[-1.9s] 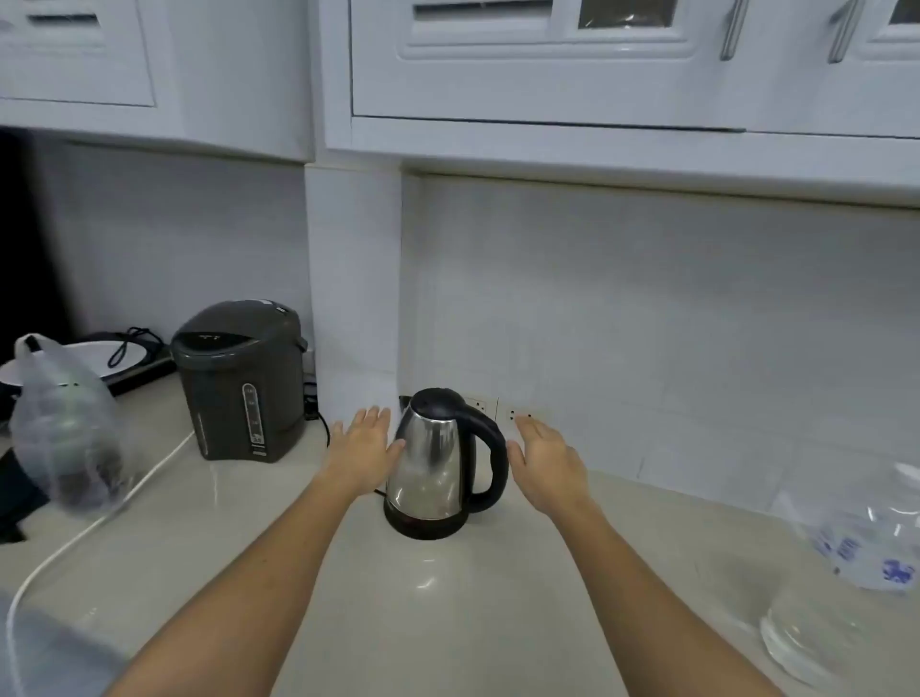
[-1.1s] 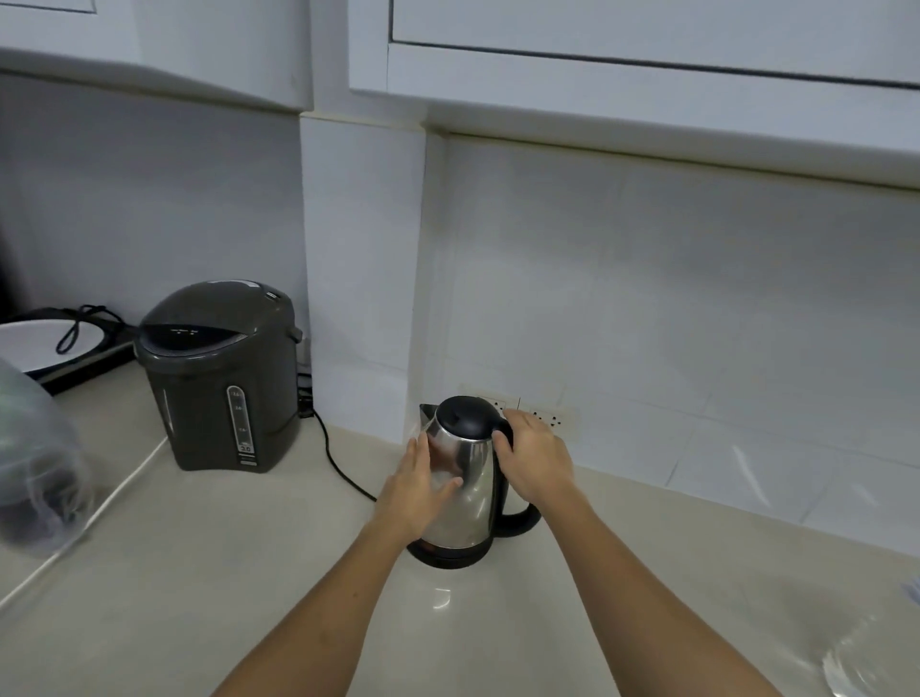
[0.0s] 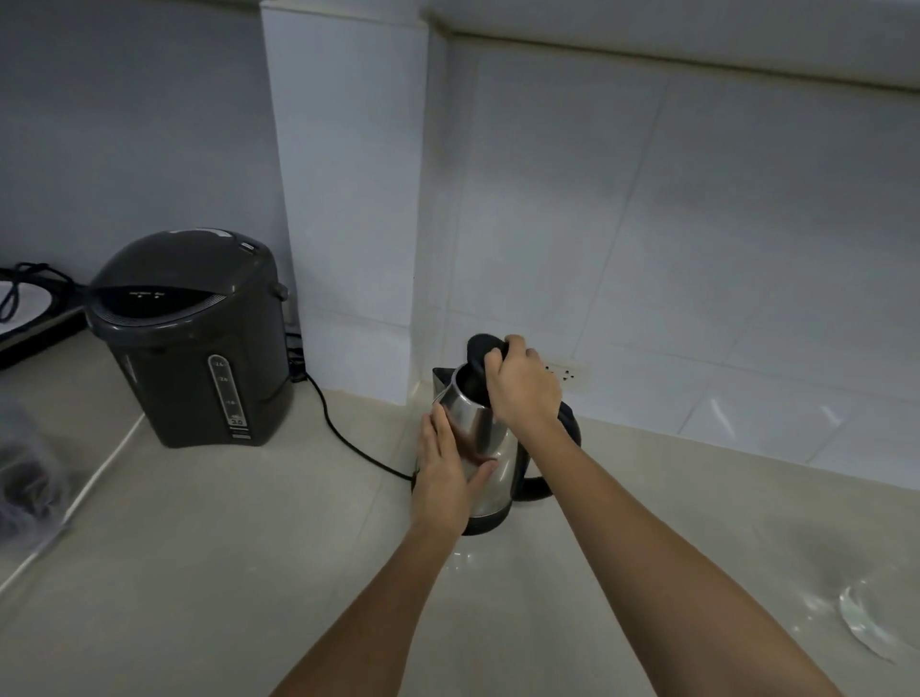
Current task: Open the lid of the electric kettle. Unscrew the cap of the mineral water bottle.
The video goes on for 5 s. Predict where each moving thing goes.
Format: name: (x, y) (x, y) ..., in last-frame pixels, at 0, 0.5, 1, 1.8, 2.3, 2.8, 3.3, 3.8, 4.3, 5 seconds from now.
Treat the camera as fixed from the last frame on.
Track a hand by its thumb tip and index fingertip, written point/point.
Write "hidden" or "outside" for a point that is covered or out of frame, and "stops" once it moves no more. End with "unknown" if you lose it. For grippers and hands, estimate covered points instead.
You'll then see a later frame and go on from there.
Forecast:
stainless steel electric kettle: (479, 451) (480, 448) (483, 444) (675, 496) (682, 522) (700, 527) (705, 540) stops
clear plastic water bottle: (887, 606) (887, 606) (887, 606) (887, 606) (887, 606) (887, 606) (887, 606) outside outside (693, 615)
white bottle cap: outside outside outside outside outside outside outside outside outside (868, 544)
left hand: (497, 453)/(430, 399) (497, 463)/(430, 408) (506, 455)/(442, 397) (742, 529)/(647, 469) (754, 562)/(655, 499) (727, 558)/(679, 495) outside outside outside outside/(712, 582)
right hand: (500, 347)/(510, 341) (596, 391)/(557, 386) (556, 434)/(563, 429) (778, 499)/(782, 487) (782, 533)/(783, 522) (871, 562)/(848, 506) outside outside outside (811, 527)/(829, 537)

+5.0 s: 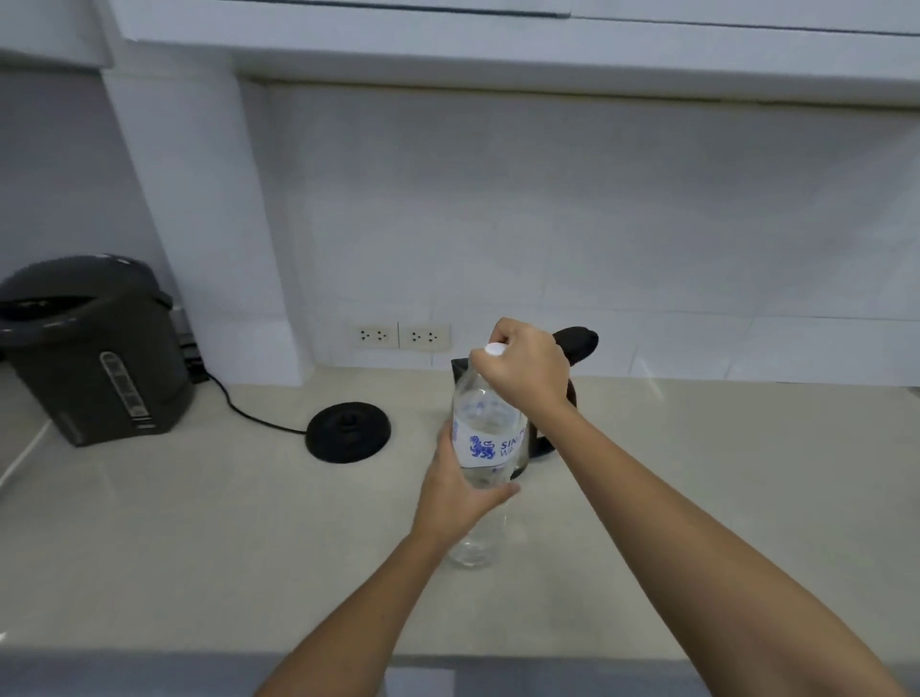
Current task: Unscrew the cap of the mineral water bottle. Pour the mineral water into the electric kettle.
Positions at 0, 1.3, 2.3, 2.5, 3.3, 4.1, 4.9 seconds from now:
clear plastic water bottle: (484, 460) (429, 462) (428, 462) (429, 458) (401, 396) (394, 394) (382, 374)
white bottle cap: (494, 349) (433, 356) (532, 549) stops
left hand: (523, 489)/(465, 418) (457, 476)/(406, 432) (460, 489)/(407, 441) (457, 483)/(412, 435) (412, 416)/(398, 369) (403, 404)/(402, 358) (388, 388)/(394, 339)
right hand: (479, 353)/(492, 358) (460, 349)/(421, 372) (538, 549)/(534, 544) (538, 517)/(533, 494) (568, 376)/(573, 342) stops

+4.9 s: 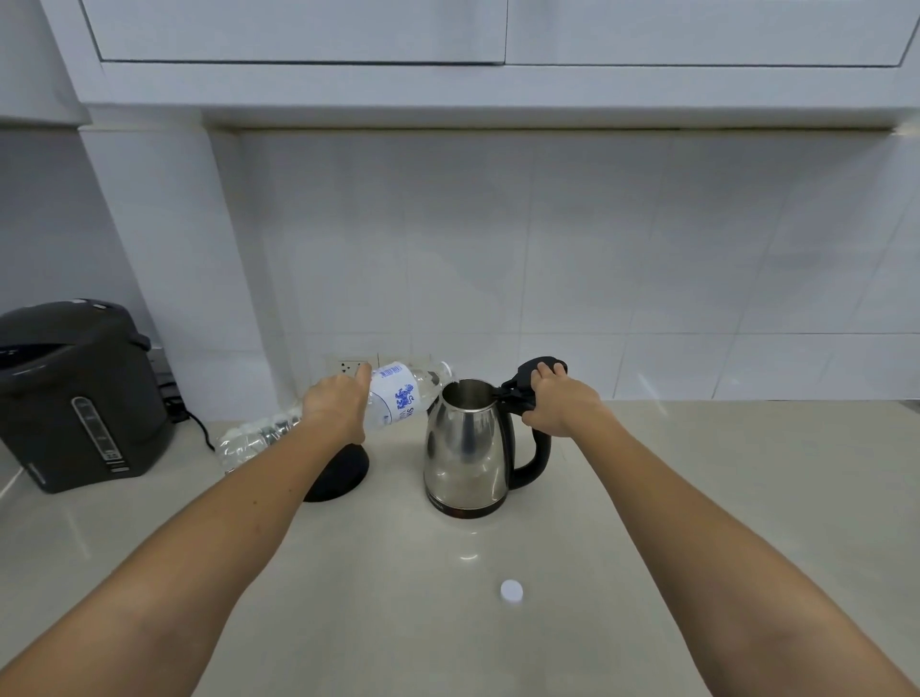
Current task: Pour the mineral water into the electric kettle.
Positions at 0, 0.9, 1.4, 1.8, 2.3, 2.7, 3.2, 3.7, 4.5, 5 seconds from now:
clear plastic water bottle: (342, 412) (336, 404) (337, 394) (329, 389) stops
left hand: (350, 427)/(357, 376) (346, 417)/(354, 365) (347, 409)/(352, 360) (341, 405)/(346, 354) (344, 402)/(348, 351) stops

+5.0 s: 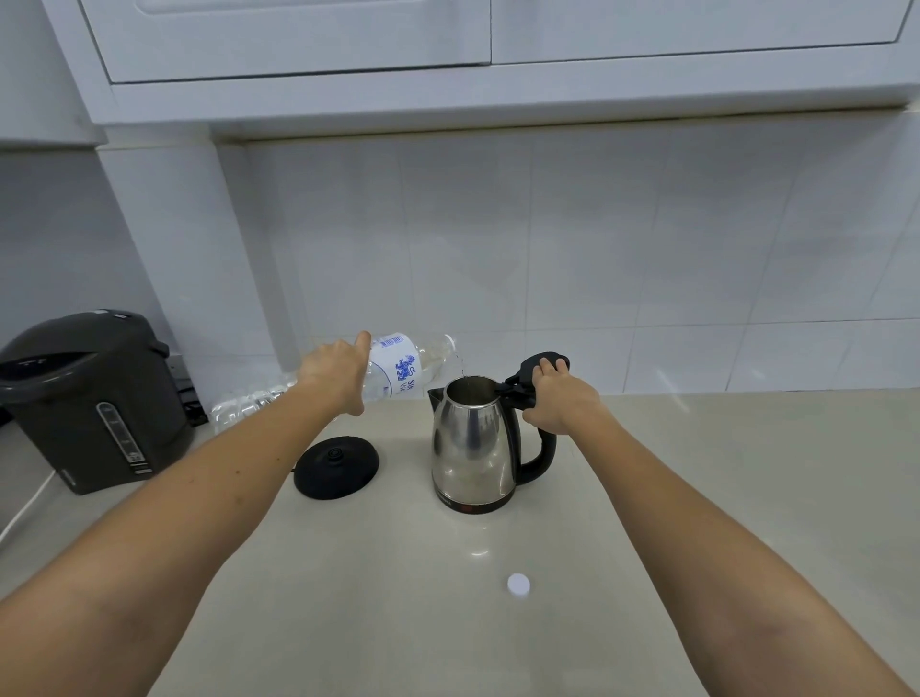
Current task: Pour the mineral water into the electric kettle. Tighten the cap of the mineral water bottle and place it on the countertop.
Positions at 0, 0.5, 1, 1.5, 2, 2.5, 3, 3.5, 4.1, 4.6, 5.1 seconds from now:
clear plastic water bottle: (336, 382) (337, 382) (335, 384) (346, 396) (393, 440) (404, 499) stops
white bottle cap: (517, 583) (517, 583) (517, 583) (517, 583) (517, 583) (508, 587) (409, 389) (376, 397) (379, 399) stops
left hand: (349, 399)/(354, 348) (349, 398)/(354, 347) (349, 399)/(355, 348) (359, 411)/(362, 362) (420, 445)/(381, 407) (435, 519)/(385, 473) (428, 533)/(384, 479) (428, 531)/(386, 486) (426, 529)/(386, 498) stops
right hand: (531, 408)/(541, 372) (531, 408)/(540, 370) (527, 409)/(540, 375) (524, 399)/(539, 372) (499, 500)/(497, 488) (515, 585)/(510, 577) (421, 403)/(411, 387) (397, 404)/(368, 406) (376, 412)/(389, 394) (383, 415)/(383, 399) (383, 410)/(380, 405)

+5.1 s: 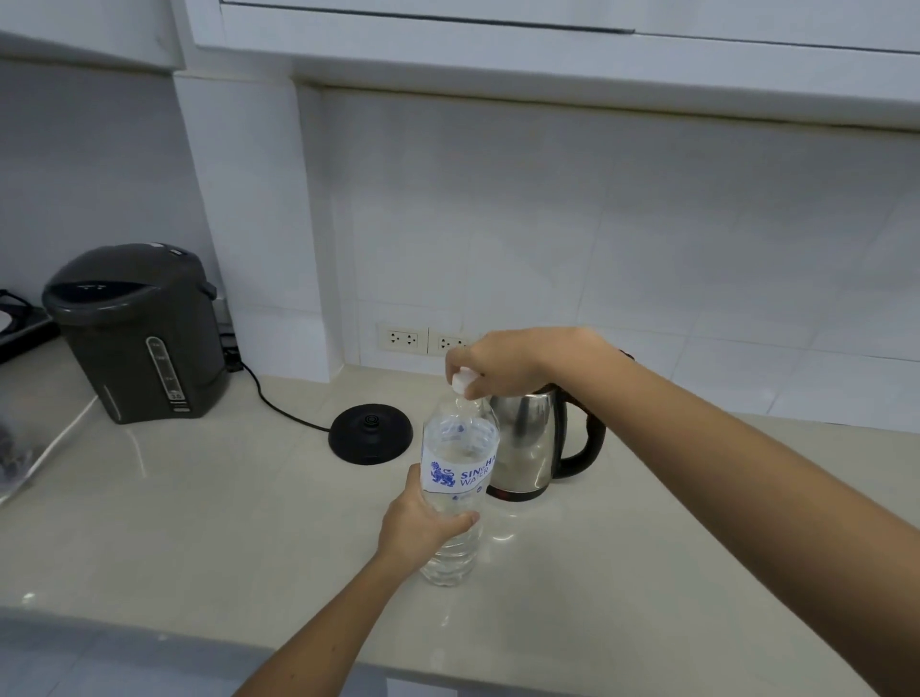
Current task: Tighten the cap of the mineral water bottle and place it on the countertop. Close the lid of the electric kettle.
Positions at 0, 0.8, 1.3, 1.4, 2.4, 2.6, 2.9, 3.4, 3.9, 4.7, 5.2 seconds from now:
clear plastic water bottle: (457, 481) (461, 482) (642, 445) (676, 436) (722, 425) (722, 418) stops
white bottle cap: (466, 381) (480, 383) (677, 337) (710, 334) (764, 350) stops
left hand: (477, 513)/(439, 471) (479, 527)/(451, 482) (655, 485)/(622, 439) (682, 472)/(652, 433) (704, 453)/(672, 418) (658, 438)/(648, 413) (561, 412)/(551, 400) (544, 423)/(474, 382) (537, 428)/(499, 396) (543, 425)/(497, 394) (534, 432)/(496, 392)
right hand: (464, 388)/(456, 382) (458, 389)/(479, 394) (657, 338)/(677, 349) (688, 332)/(711, 345) (748, 349)/(772, 347) (701, 374)/(702, 370) (614, 361)/(621, 348) (519, 354)/(531, 326) (503, 370)/(514, 354) (509, 360)/(527, 352) (583, 400)/(579, 405)

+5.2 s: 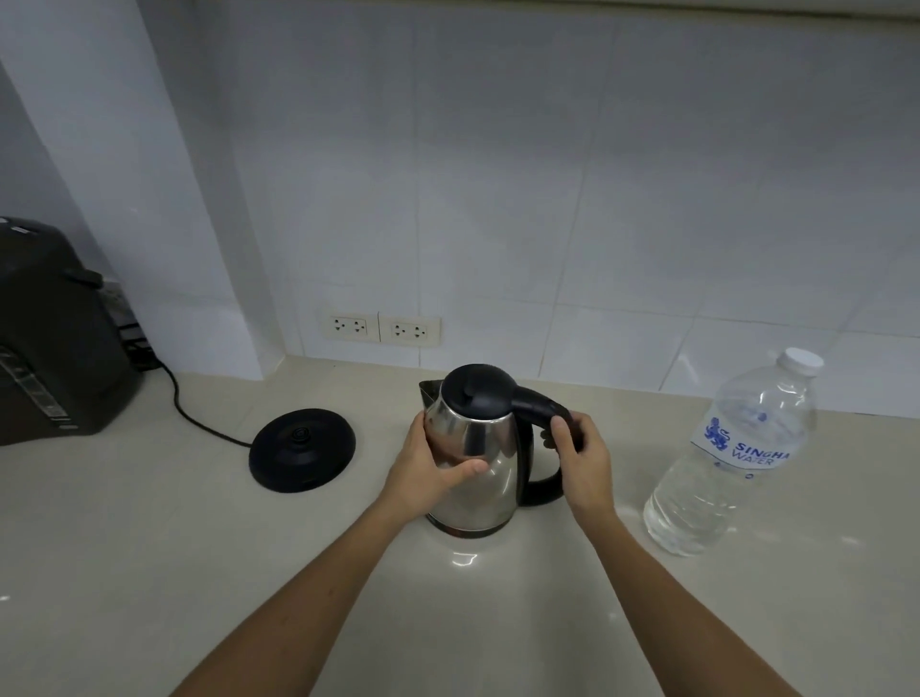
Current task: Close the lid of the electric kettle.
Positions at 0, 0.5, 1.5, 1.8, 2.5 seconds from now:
stainless steel electric kettle: (476, 453) (436, 415) (276, 401) (270, 401) (275, 412)
left hand: (487, 465)/(444, 407) (442, 418)/(406, 377) (280, 398)/(251, 361) (279, 404)/(254, 359) (315, 321)/(288, 280)
right hand: (553, 420)/(549, 424) (515, 366)/(517, 397) (352, 350)/(347, 380) (358, 347)/(337, 369) (443, 346)/(460, 339)

